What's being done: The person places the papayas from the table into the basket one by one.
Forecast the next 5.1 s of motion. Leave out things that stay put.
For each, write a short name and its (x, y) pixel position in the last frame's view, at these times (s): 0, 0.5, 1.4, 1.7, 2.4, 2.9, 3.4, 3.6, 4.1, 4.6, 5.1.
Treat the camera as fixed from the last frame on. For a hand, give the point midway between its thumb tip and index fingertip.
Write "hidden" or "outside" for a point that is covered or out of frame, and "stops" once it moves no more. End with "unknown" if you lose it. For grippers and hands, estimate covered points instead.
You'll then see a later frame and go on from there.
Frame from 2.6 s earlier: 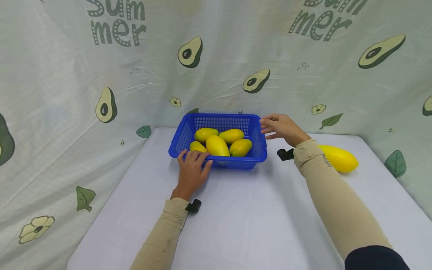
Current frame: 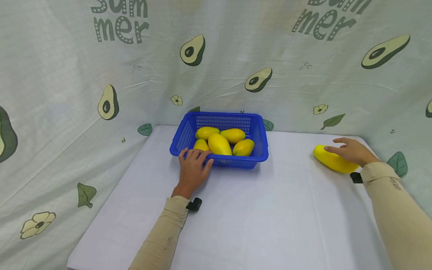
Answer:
large yellow papaya: (335, 159) (337, 159) (338, 159) (333, 152) (325, 141) (322, 137) (312, 128) (305, 123) (286, 116) (275, 109) (267, 102)
right hand: (336, 145) (338, 152) (343, 151) (342, 145) (336, 134) (333, 130) (321, 120) (313, 115) (294, 108) (281, 100) (271, 92)

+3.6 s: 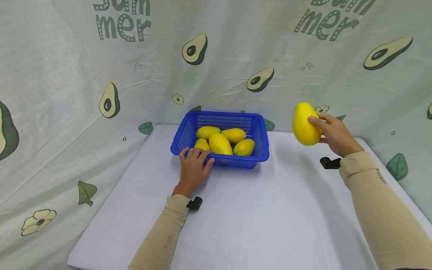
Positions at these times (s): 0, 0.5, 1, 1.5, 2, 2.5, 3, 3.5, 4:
large yellow papaya: (306, 124) (288, 116) (278, 109) (270, 102) (263, 105) (255, 112) (245, 140) (234, 149) (234, 149)
right hand: (315, 116) (296, 108) (283, 100) (273, 92) (265, 95) (255, 102) (252, 106) (254, 112) (248, 121)

